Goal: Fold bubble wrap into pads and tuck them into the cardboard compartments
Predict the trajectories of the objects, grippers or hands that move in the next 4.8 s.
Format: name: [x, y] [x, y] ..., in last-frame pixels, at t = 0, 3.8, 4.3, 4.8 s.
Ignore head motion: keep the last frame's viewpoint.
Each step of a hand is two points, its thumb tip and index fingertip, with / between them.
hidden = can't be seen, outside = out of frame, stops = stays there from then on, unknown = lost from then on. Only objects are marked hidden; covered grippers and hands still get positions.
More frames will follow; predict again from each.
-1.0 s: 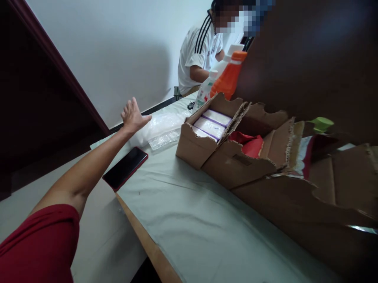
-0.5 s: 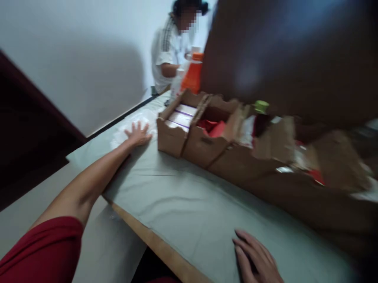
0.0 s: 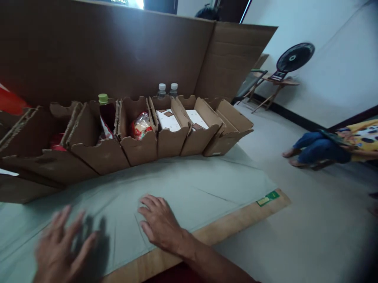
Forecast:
cardboard compartment with red and pink packets: [229, 128] [211, 159] [188, 152] [98, 191]
left hand: [101, 221]/[105, 198] [168, 188]/[167, 179] [172, 188]/[164, 169] outside/[103, 260]
right hand: [139, 226]/[137, 215] [219, 181]/[221, 184] unknown

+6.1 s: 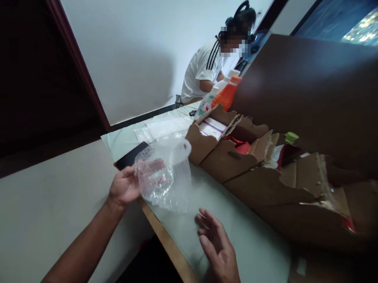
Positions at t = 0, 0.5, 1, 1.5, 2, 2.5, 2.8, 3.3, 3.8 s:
small bubble wrap sheet: [171, 138] [171, 138] [171, 138] [169, 136] [171, 167] [215, 237] [225, 251] outside [238, 266]
long bubble wrap sheet: [164, 173] [177, 220] [138, 205] [118, 209] [101, 139] [169, 132] stops
left hand: [136, 168]/[143, 165] [154, 218]/[163, 219] [139, 200]/[142, 184] [115, 203]/[119, 190] [109, 143]/[107, 135] [171, 148]/[175, 134] [198, 257]/[211, 236] outside/[249, 278] [214, 267]/[227, 253]
right hand: [202, 230]/[204, 211] [219, 221]/[228, 204] [146, 197]/[143, 191] [153, 140]/[152, 136] [188, 184]/[182, 177] outside outside outside outside

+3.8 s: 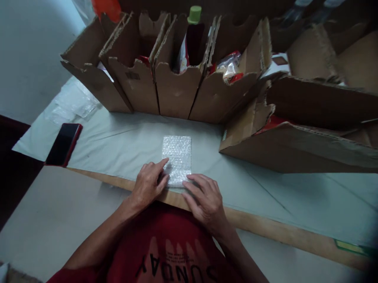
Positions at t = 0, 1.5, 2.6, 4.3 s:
cardboard compartment with red and pink packets: [307, 130] [307, 130] [301, 140] [278, 150]
left hand: [165, 173]/[168, 159] [156, 177]/[155, 164] [264, 148]/[282, 141] [247, 175]/[233, 144]
right hand: [186, 187]/[182, 181] [182, 176]/[176, 169] outside [320, 186]/[314, 179]

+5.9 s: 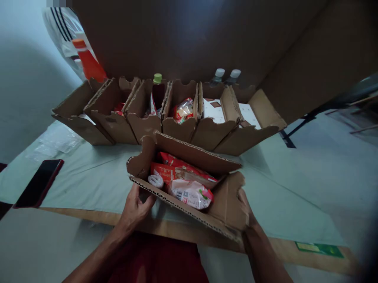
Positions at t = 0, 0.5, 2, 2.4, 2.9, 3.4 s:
cardboard compartment with red and pink packets: [186, 185] [304, 222] [282, 123] stops
cardboard compartment with white carton: [253, 119] [253, 119] [253, 119] [265, 143] [317, 223] [208, 161]
left hand: [155, 192]/[151, 188] [247, 203]/[238, 169] [239, 229]/[247, 215] [222, 195]/[228, 191] [240, 203]/[235, 167] [180, 178]/[168, 160]

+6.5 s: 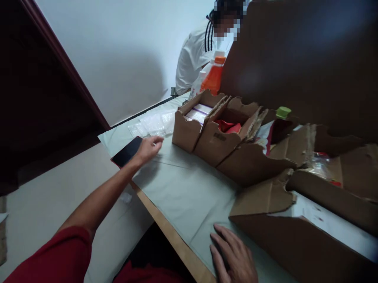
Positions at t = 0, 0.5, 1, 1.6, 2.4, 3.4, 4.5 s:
long bubble wrap sheet: [158, 120] [164, 122] [170, 213] [221, 275] outside outside [205, 218]
left hand: [163, 144]/[167, 142] [165, 116]/[161, 117] [173, 231]/[174, 232] [189, 213]/[186, 202] [208, 247]/[217, 248] [187, 224]/[185, 224] [178, 238]/[192, 220]
right hand: [215, 246]/[211, 234] [216, 246]/[211, 233] [201, 246]/[201, 215] outside outside/[224, 269] outside [231, 282]/[215, 242]

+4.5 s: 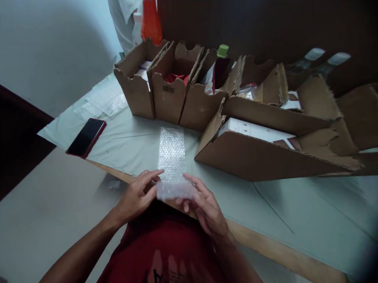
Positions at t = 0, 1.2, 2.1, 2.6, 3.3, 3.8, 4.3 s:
cardboard compartment with white carton: [272, 143] [272, 143] [272, 143] [272, 143] [263, 151] stops
long bubble wrap sheet: [173, 164] [171, 164] [165, 181] [182, 203] [264, 117] [224, 138] [222, 133]
left hand: [154, 186]/[163, 169] [158, 182]/[162, 171] [164, 190]/[166, 179] [180, 212]/[188, 201] [218, 145]/[227, 143] [220, 144]/[231, 139] [206, 163]/[198, 135]
right hand: [193, 193]/[184, 176] [176, 189]/[169, 183] [175, 187]/[170, 181] [194, 203]/[192, 195] [306, 112]/[285, 112] [229, 134]/[220, 139] [332, 187]/[334, 174]

